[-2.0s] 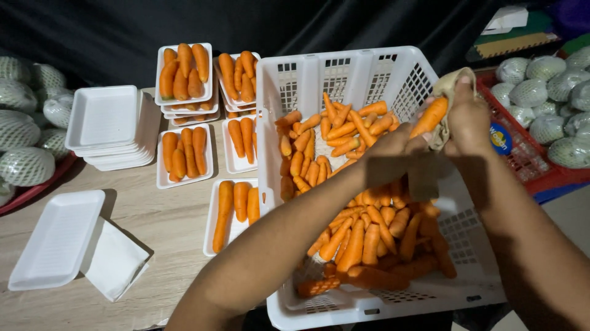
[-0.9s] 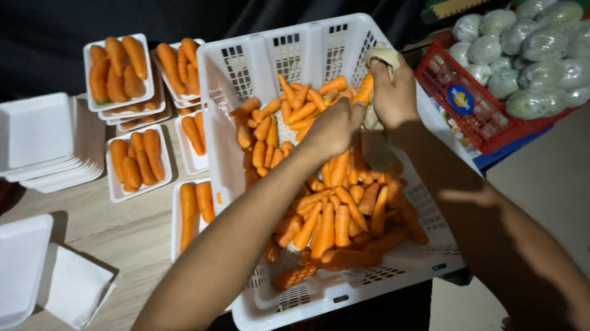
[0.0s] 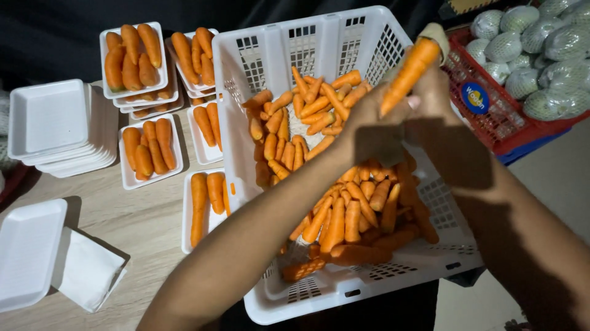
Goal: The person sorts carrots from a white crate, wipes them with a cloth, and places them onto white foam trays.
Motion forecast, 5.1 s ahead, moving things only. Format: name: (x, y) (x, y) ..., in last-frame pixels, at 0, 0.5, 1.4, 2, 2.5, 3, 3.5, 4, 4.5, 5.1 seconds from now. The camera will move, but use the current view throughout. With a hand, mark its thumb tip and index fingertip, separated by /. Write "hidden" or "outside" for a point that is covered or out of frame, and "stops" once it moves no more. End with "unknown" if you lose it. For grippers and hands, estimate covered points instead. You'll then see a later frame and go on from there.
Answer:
beige cloth: (431, 44) (400, 73) (387, 58) (397, 123) (372, 136) (377, 133) (381, 115) (370, 141) (393, 127) (396, 114)
long orange carrot: (408, 75) (427, 89) (379, 84) (396, 88) (362, 71) (381, 66) (390, 52) hidden hidden (383, 69)
left hand: (421, 101)/(411, 103) (423, 118)/(413, 112) (388, 94)/(377, 93) (403, 102)/(384, 100) (374, 82)/(364, 83) (386, 93)/(380, 57) (383, 73)/(386, 40) (373, 84)/(376, 89) (401, 129)/(388, 116) (382, 81)/(368, 88)
right hand: (440, 42)/(403, 65) (421, 58)/(408, 58) (390, 63)/(408, 25) (399, 59)/(394, 66) (391, 62)/(381, 78) (379, 68)/(370, 91) (412, 58)/(391, 65) (374, 73)/(375, 53) (395, 81)/(385, 79) (425, 52)/(403, 64)

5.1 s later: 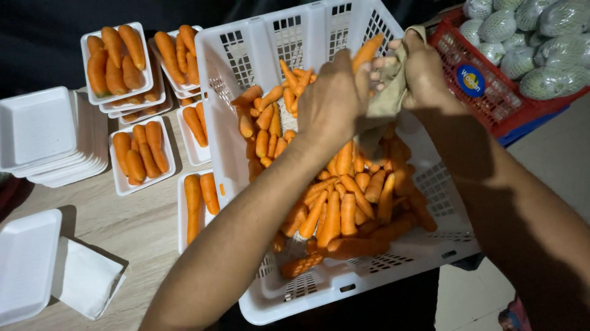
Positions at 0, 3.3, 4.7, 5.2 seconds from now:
beige cloth: (385, 99) (396, 126) (368, 134) (369, 135)
long orange carrot: (366, 53) (194, 232) (197, 224) (197, 224)
left hand: (366, 65)/(353, 74) (198, 251)/(176, 231) (334, 112)/(344, 102) (332, 121)/(346, 111)
right hand: (411, 33)/(390, 47) (392, 72)/(384, 78) (364, 90)/(361, 98) (367, 89)/(360, 95)

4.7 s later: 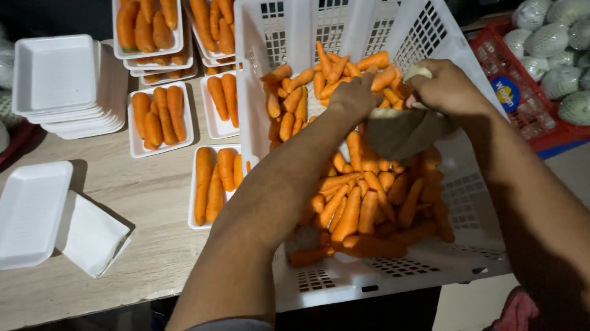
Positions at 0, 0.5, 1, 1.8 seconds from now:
left hand: (366, 101)/(378, 91) (362, 109)/(378, 102) (352, 91)/(353, 72) (417, 82)/(418, 70)
right hand: (410, 80)/(404, 88) (414, 78)/(405, 84) (417, 72)/(406, 78) (413, 52)/(418, 20)

